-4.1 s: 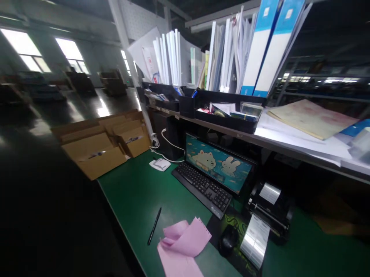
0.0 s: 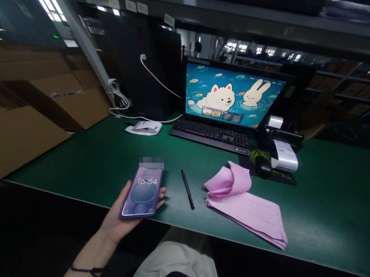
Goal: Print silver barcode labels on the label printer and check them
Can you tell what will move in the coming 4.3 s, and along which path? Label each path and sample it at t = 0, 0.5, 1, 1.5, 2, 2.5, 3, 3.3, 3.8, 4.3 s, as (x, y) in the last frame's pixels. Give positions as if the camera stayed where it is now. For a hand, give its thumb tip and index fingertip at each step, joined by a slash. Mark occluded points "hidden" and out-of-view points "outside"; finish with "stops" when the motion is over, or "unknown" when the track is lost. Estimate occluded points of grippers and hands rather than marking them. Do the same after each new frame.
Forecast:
purple smartphone: (143, 190) (138, 183) (133, 175) stops
clipped stack of pink forms: (246, 209) (246, 209) (237, 203) (222, 201) (229, 202) (229, 202) (229, 202) (229, 202) (220, 201) (207, 198)
black pen: (188, 189) (188, 189) (188, 189) (188, 189) (188, 189) (186, 178) (185, 172) (194, 186) (250, 204) (260, 216)

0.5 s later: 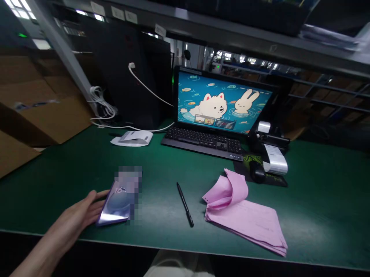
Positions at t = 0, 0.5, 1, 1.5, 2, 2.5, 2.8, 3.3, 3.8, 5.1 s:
purple smartphone: (130, 202) (124, 194) stops
clipped stack of pink forms: (244, 218) (238, 213) (225, 215) (235, 218) (235, 218) (235, 218) (235, 218) (221, 214) (208, 212) (205, 222)
black pen: (185, 204) (185, 204) (185, 204) (185, 204) (183, 191) (182, 185) (194, 201) (251, 212) (262, 225) (253, 227)

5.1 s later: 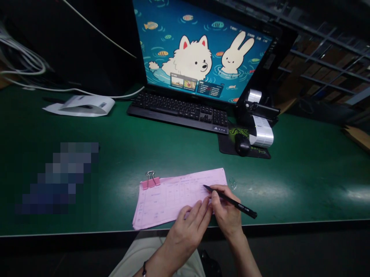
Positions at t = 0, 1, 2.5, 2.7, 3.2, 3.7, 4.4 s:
clipped stack of pink forms: (180, 199) (181, 198) (184, 198) (184, 198) (166, 192) (180, 177) (192, 173)
black pen: (230, 201) (229, 200) (231, 199) (231, 199) (203, 192) (194, 158) (195, 155)
left hand: (206, 224)/(212, 208) (204, 225)/(210, 210) (83, 201)/(19, 189) (74, 201)/(6, 190) (118, 191)/(87, 171) (156, 153)/(148, 132) (149, 124)/(147, 119)
right hand: (215, 194)/(211, 189) (215, 193)/(211, 191) (219, 189)/(218, 178) (219, 190)/(218, 178) (205, 187)/(199, 172) (212, 157)/(204, 156) (247, 156)/(248, 155)

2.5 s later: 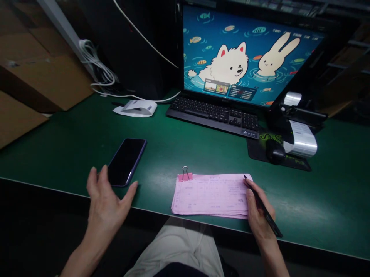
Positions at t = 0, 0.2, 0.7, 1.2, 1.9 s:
clipped stack of pink forms: (213, 195) (213, 195) (196, 187) (208, 175) (219, 173)
black pen: (262, 206) (262, 205) (231, 193) (222, 159) (223, 156)
left hand: (138, 182)/(105, 166) (132, 181)/(99, 166) (163, 179)/(145, 159) (192, 151)/(187, 131) (185, 124)/(182, 120)
right hand: (249, 193)/(247, 182) (249, 194)/(247, 182) (233, 188)/(229, 173) (242, 160)/(233, 158) (279, 163)/(281, 163)

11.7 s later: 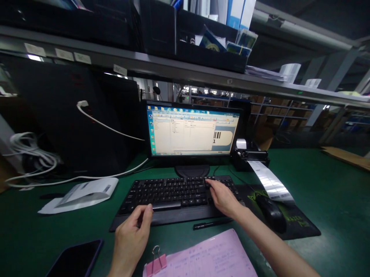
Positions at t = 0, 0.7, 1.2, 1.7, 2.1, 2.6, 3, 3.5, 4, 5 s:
left hand: (152, 209)/(152, 215) (152, 209)/(156, 220) (152, 210)/(155, 221) (153, 209)/(156, 220) (155, 211)/(156, 217) (154, 212)/(154, 219) (154, 212)/(155, 219) (156, 211)/(156, 219) (155, 210)/(157, 220) (158, 211)/(159, 222)
right hand: (213, 189)/(206, 181) (202, 189)/(196, 180) (202, 187)/(196, 181) (205, 184)/(200, 178) (245, 187)/(241, 185) (236, 187)/(232, 186) (235, 191)/(232, 191) (235, 190)/(229, 186) (236, 193)/(232, 188) (238, 195)/(235, 190)

